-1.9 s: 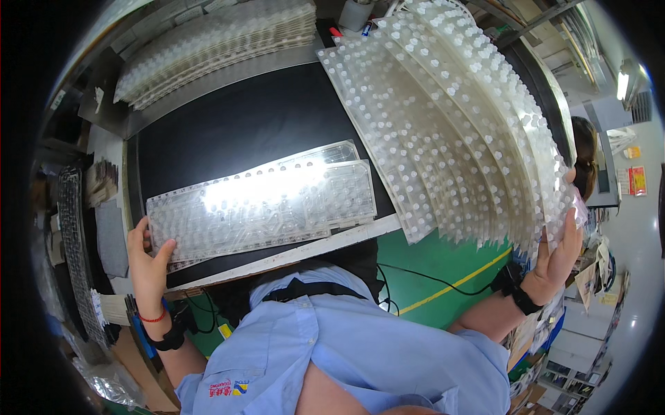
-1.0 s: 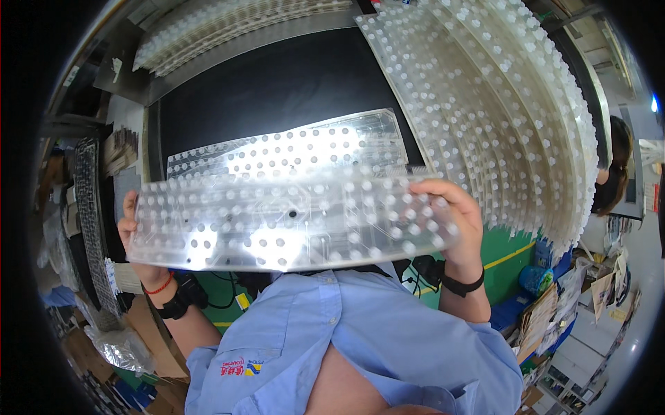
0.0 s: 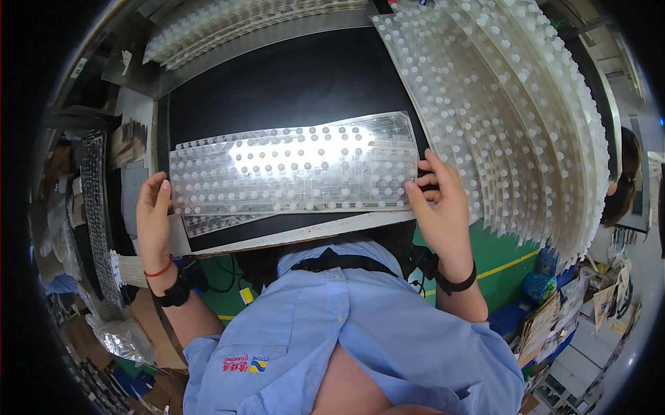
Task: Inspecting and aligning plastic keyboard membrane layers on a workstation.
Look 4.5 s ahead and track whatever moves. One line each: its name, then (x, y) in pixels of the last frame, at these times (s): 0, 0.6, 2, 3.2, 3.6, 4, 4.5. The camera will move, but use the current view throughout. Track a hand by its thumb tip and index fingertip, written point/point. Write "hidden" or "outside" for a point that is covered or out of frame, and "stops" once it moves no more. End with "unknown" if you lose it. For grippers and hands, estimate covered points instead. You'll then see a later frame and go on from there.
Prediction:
clear keyboard membrane sheet with white domes: (293, 176) (291, 202) hidden hidden hidden hidden hidden
clear keyboard membrane sheet with white domes: (312, 130) (312, 130) (293, 175) (303, 192) (297, 176) (290, 187) (290, 188)
left hand: (166, 183)/(169, 174) (154, 204)/(154, 196) (175, 208)/(178, 196) (171, 208)/(165, 192) (183, 219)/(168, 189) (180, 222)/(163, 192) (178, 221)/(161, 192)
right hand: (411, 187)/(427, 152) (400, 201)/(416, 156) (620, 295)/(629, 286) (411, 220)/(427, 197) (418, 157)/(401, 152) (395, 156)/(392, 168) (392, 165)/(387, 160)

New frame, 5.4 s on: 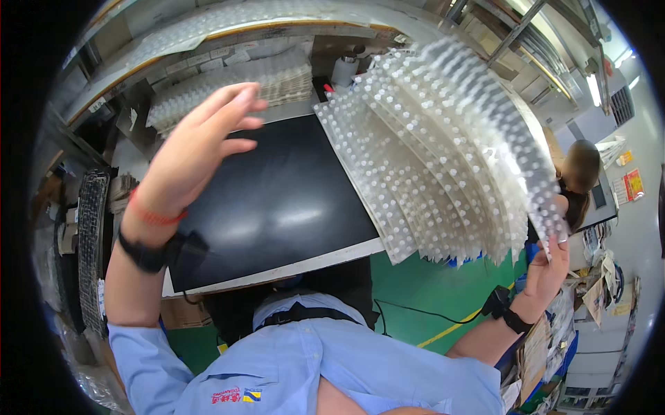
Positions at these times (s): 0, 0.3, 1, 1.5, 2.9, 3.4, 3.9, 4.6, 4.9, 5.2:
stack of dotted keyboard membranes: (462, 150) (462, 150) (444, 141) (430, 153) (65, 255) (84, 237) (78, 228) stops
stack of dotted keyboard membranes: (390, 176) (390, 176) (390, 176) (390, 176) (390, 176) (390, 176) (390, 176) (402, 170) (407, 167) (409, 165)
left hand: (235, 98)/(252, 91) (395, 113)/(381, 134) (443, 129)/(427, 133) (394, 146)/(412, 148) unknown
right hand: (555, 238)/(559, 222) (566, 218)/(565, 196) (481, 120)/(457, 134) (448, 139)/(431, 137) unknown

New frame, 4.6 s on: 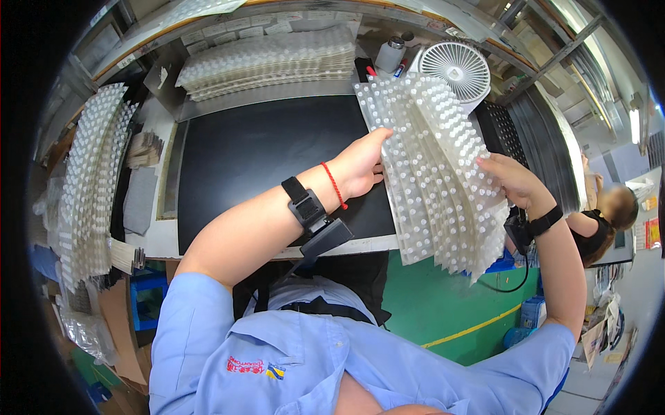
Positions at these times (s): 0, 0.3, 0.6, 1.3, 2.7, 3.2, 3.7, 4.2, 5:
stack of dotted keyboard membranes: (434, 171) (440, 169) (442, 168) (404, 164) (270, 197) (248, 203) (250, 200) (243, 188) (331, 200)
left hand: (399, 131)/(399, 143) (422, 141)/(415, 145) (439, 141)/(419, 140) (377, 146)/(379, 132) (215, 131)/(250, 133) (198, 147)/(235, 144) (202, 147)/(232, 145) (195, 149)/(228, 136) (276, 146)/(314, 156)
right hand: (480, 155)/(475, 168) (477, 158)/(469, 168) (470, 156)/(459, 161) (445, 164)/(435, 153) (288, 154)/(278, 158) (263, 172)/(263, 163) (280, 124)/(261, 150) (266, 129)/(252, 142) (406, 100)/(356, 106)

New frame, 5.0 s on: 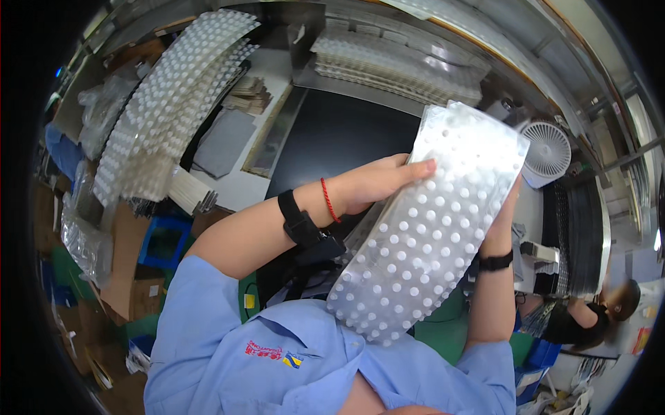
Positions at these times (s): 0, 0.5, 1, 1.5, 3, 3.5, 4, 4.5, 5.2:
stack of dotted keyboard membranes: (436, 218) (432, 225) (433, 231) (427, 239) (320, 230) (348, 222) (357, 210) (345, 246) (360, 265)
left hand: (431, 158)/(439, 176) (442, 159)/(439, 165) (379, 185)/(376, 202) (338, 233)/(369, 252) (236, 266)/(269, 255) (205, 252)/(263, 248) (237, 219)/(269, 219) (215, 239)/(245, 241) (262, 191)/(290, 208)
right hand: (521, 163)/(476, 148) (494, 166)/(475, 157) (496, 179)/(479, 172) (455, 278)/(450, 254) (384, 242)/(368, 229) (485, 125)/(469, 129) (471, 143)/(455, 150) (479, 197)/(458, 202) (498, 296)/(472, 280)

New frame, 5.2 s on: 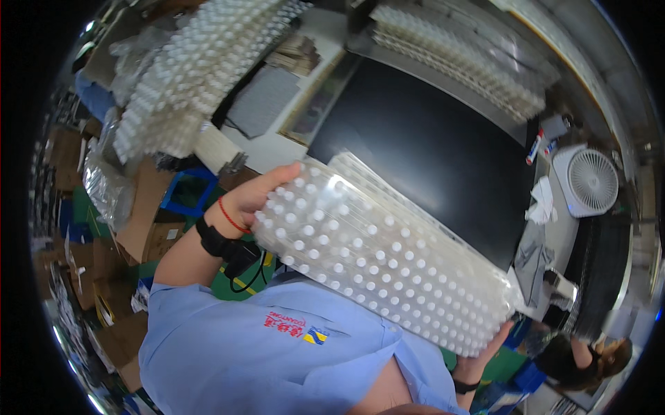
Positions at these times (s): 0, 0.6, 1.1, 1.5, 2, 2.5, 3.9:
stack of dotted keyboard membranes: (387, 259) (363, 241) (151, 38) (149, 48) (145, 74) (138, 66) (157, 40)
left hand: (298, 165)/(326, 187) (226, 172)/(268, 181) unknown
right hand: (509, 321)/(489, 297) (552, 279)/(525, 250) unknown

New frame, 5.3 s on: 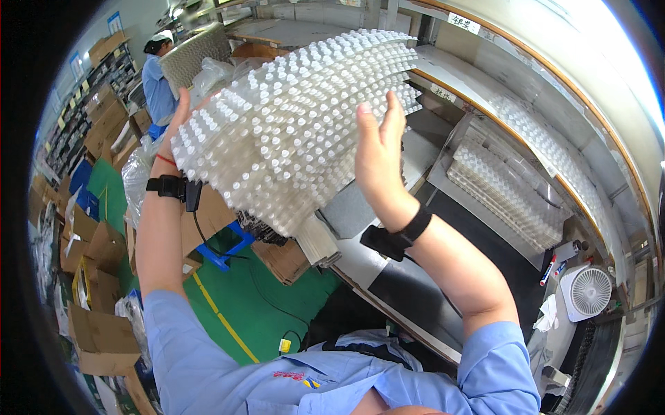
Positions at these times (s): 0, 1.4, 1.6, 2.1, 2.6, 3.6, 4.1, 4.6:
stack of dotted keyboard membranes: (291, 104) (296, 125) (294, 114) (281, 128) (285, 135) stops
thin bunch of dotted keyboard membranes: hidden hidden hidden (288, 93) (333, 23) (278, 36) (291, 54) (289, 85)
left hand: (184, 86)/(228, 96) (192, 138)/(221, 135) (186, 114)/(219, 121) (185, 110)/(222, 109) (219, 145)/(226, 122) (177, 75)/(200, 39) (160, 98)/(182, 80) (181, 108)/(190, 100)
right hand: (357, 108)/(392, 94) (302, 126)/(344, 107) (297, 108)/(323, 83) (301, 70)/(306, 82) outside outside outside (402, 44)/(459, 46)

